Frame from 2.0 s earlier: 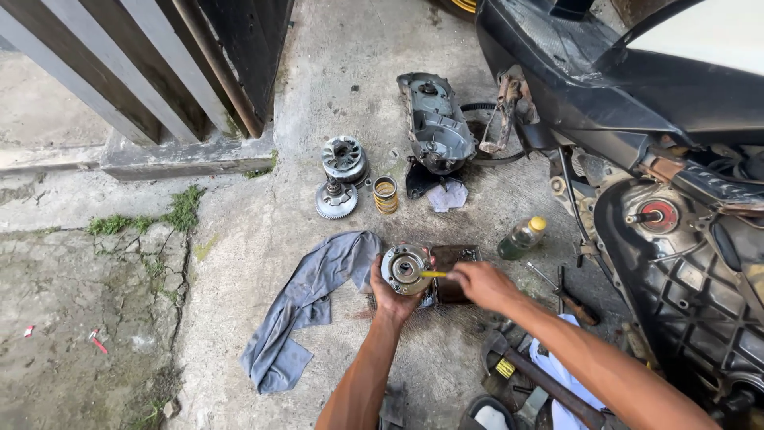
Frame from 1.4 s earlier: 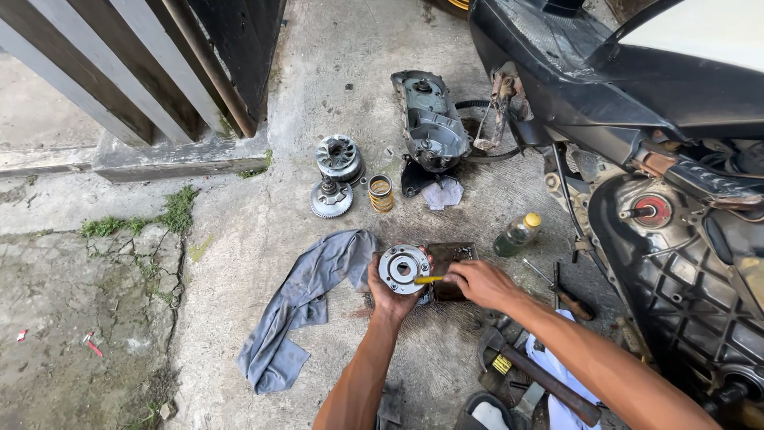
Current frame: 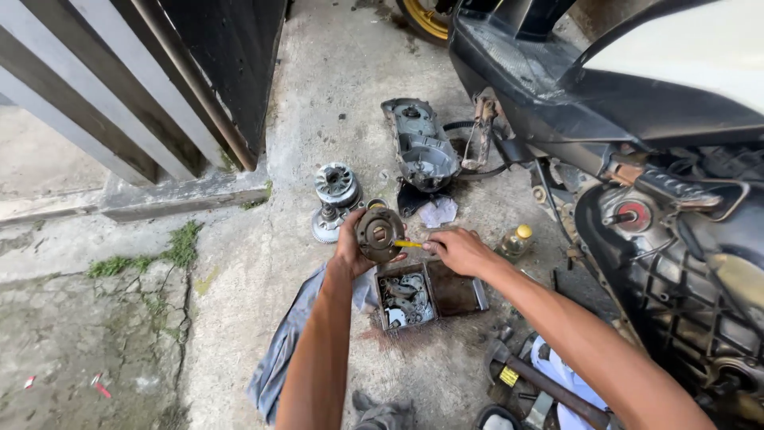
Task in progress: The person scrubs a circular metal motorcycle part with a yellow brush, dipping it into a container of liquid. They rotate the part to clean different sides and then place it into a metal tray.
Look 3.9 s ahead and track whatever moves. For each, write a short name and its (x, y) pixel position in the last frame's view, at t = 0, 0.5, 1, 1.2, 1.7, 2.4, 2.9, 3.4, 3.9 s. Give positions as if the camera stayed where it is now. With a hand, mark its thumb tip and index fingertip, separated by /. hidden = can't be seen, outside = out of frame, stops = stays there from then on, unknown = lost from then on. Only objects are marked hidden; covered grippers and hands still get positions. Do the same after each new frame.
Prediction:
yellow brush: (419, 245) (413, 235) (404, 242) (416, 237) (411, 249) (412, 243) (409, 243) (417, 248) (407, 256)
left hand: (363, 203)/(385, 211) (357, 205)/(382, 212) (349, 207)/(373, 216) (354, 210)/(376, 219) (372, 211)/(391, 222) (367, 208)/(385, 219) (374, 208)/(391, 220) (380, 214)/(386, 228) (392, 216)/(391, 231)
right hand: (428, 246)/(431, 252) (423, 236)/(423, 245) (412, 240)/(416, 244) (423, 234)/(429, 238) (417, 245)/(423, 247) (420, 239)/(425, 240) (419, 241)/(424, 245) (427, 243)/(431, 246) (415, 251)/(419, 252)

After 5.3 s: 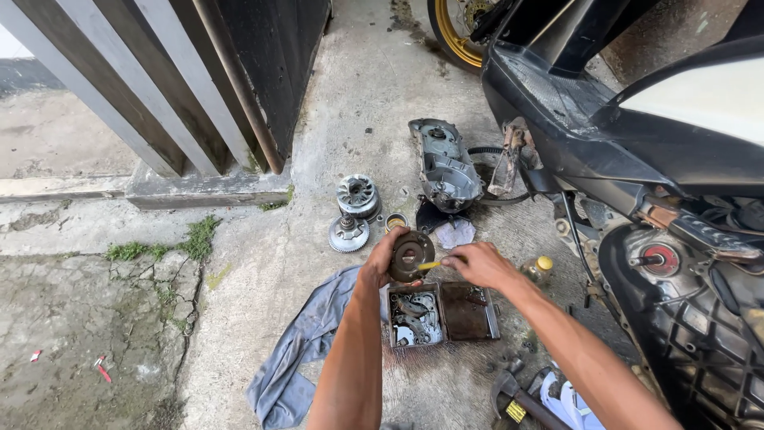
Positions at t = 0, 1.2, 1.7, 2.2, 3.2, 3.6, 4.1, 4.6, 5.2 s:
round metal clutch plate: (411, 256) (395, 247) (399, 242) (401, 241) (395, 240) (395, 249) (393, 244) (417, 253) (416, 255)
yellow brush: (439, 263) (445, 250) (432, 252) (440, 257) (455, 273) (500, 316) (492, 319) (441, 265) (439, 264)
left hand: (411, 225)/(409, 240) (377, 218)/(398, 223) (378, 216)/(397, 214) (376, 220)/(392, 213) (380, 211)/(398, 213) (374, 219)/(396, 229) (379, 215)/(401, 231) (415, 224)/(423, 238) (414, 225)/(419, 241)
right hand: (451, 262)/(452, 266) (454, 255)/(453, 263) (443, 257)/(444, 265) (445, 263)/(448, 268) (457, 281)/(463, 286) (507, 320)/(508, 320) (495, 323)/(501, 325) (449, 266)/(450, 266) (445, 260)/(448, 264)

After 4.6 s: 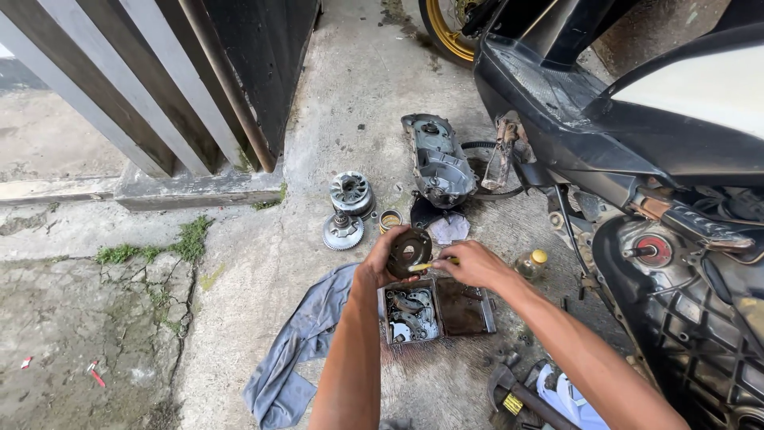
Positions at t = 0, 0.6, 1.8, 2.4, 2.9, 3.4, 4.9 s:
round metal clutch plate: (408, 253) (407, 255) (391, 256) (395, 256) stops
yellow brush: (432, 264) (430, 264) (414, 318) (408, 329) (417, 272) (431, 267) (429, 267)
left hand: (405, 224)/(414, 238) (405, 225)/(410, 241) (392, 226)/(397, 242) (397, 226)/(402, 245) stops
right hand: (440, 265)/(440, 265) (437, 259)/(439, 264) (426, 319)/(417, 315) (415, 331)/(413, 328) (425, 273)/(422, 275) (439, 266)/(435, 266) (435, 268)/(434, 272)

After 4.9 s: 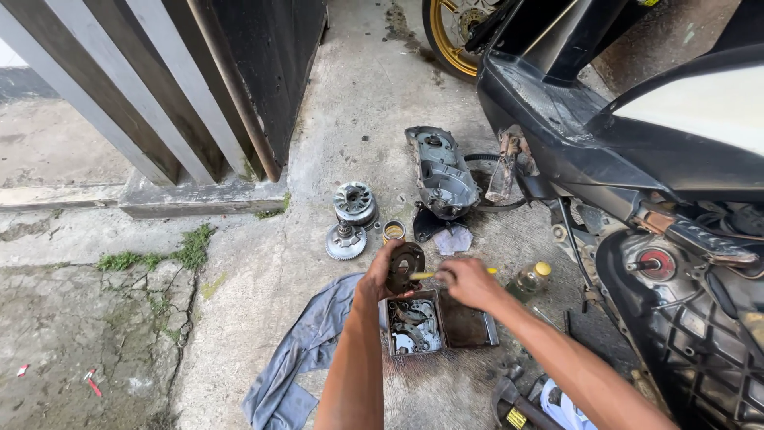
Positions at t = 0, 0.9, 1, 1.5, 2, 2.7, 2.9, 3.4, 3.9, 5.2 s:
round metal clutch plate: (405, 268) (403, 267) (404, 268) (408, 267) (408, 267) (409, 267) (409, 268) (405, 267) (409, 269) (393, 258)
yellow brush: (434, 275) (438, 268) (424, 282) (439, 271) (428, 278) (437, 271) (428, 280) (441, 267) (428, 281) (446, 256)
left hand: (403, 239)/(410, 254) (403, 238)/(412, 254) (403, 239)/(411, 255) (405, 237)/(414, 252) (408, 240)/(414, 254) (405, 239)/(413, 253) (408, 238)/(415, 253) (402, 238)/(412, 252) (405, 239)/(415, 254) (385, 229)/(402, 238)
right hand: (441, 276)/(440, 280) (446, 265)/(445, 270) (432, 283)/(434, 285) (445, 270)/(446, 276) (437, 280)/(435, 284) (446, 269)/(443, 274) (437, 278)/(436, 284) (447, 265)/(448, 273) (438, 278)/(437, 282) (457, 264)/(453, 266)

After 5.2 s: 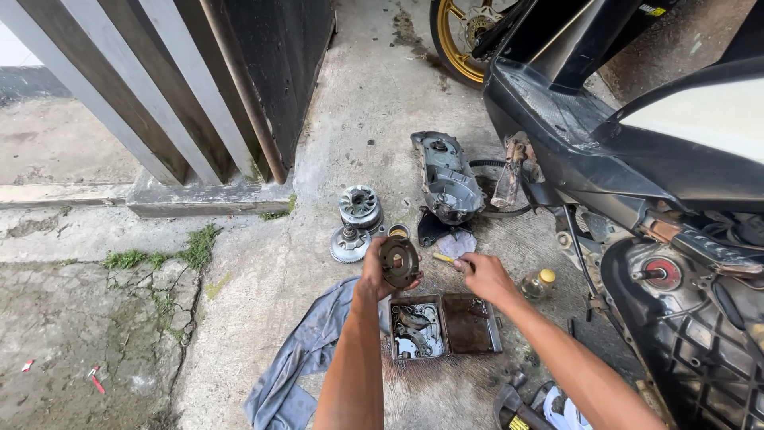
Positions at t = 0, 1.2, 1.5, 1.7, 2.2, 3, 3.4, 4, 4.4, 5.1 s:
round metal clutch plate: (398, 262) (390, 266) (394, 265) (395, 267) (397, 269) (397, 273) (396, 275) (401, 277) (403, 279) (401, 290)
yellow brush: (451, 260) (425, 328) (411, 339) (415, 341) (432, 287) (423, 274) (422, 277) (442, 276) (435, 279) (438, 285)
left hand: (390, 233)/(407, 242) (376, 237)/(394, 245) (371, 238)/(397, 244) (375, 245)/(401, 248) (391, 240)/(409, 247) (399, 242)/(411, 254) (398, 243)/(411, 257) (403, 246)/(423, 261) (405, 248)/(421, 264) (408, 257)/(421, 279)
right hand: (462, 269)/(458, 271) (430, 331)/(428, 324) (419, 335)/(421, 333) (432, 336)/(424, 339) (440, 294)/(437, 293) (432, 281)/(433, 283) (433, 284)/(431, 286) (448, 276)/(446, 282) (442, 281)/(442, 286) (448, 285)/(446, 291)

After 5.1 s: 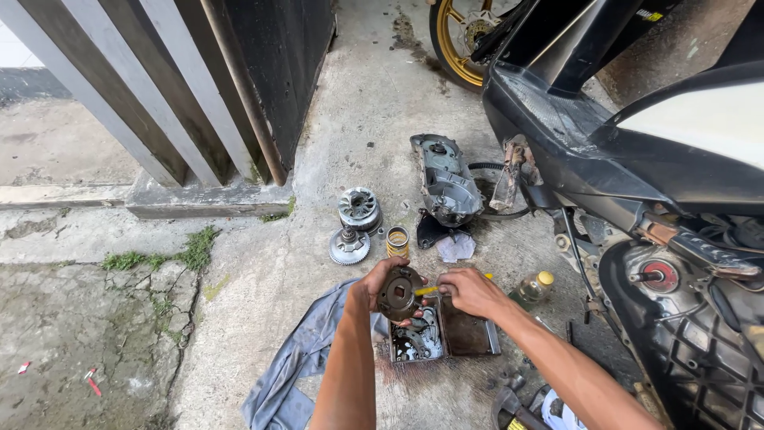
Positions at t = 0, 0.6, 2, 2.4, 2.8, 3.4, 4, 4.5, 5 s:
round metal clutch plate: (400, 293) (399, 295) (392, 291) (395, 275) (393, 277) (405, 289) stops
yellow brush: (437, 288) (435, 284) (444, 271) (416, 343) (418, 330) (420, 268) (423, 271) (414, 279) (424, 272)
left hand: (408, 260)/(420, 282) (416, 269)/(420, 288) (400, 256)/(419, 276) (385, 247)/(414, 251) (379, 241)/(409, 247) (398, 254)/(413, 266) (403, 258)/(416, 272) (400, 264)/(408, 276) (411, 261)/(422, 278)
right hand: (447, 288)/(445, 294) (454, 280)/(440, 287) (461, 275)/(445, 270) (437, 338)/(420, 331) (426, 334)/(425, 331) (428, 271)/(424, 266) (430, 270)/(427, 267) (419, 277)/(417, 275) (430, 271)/(431, 269)

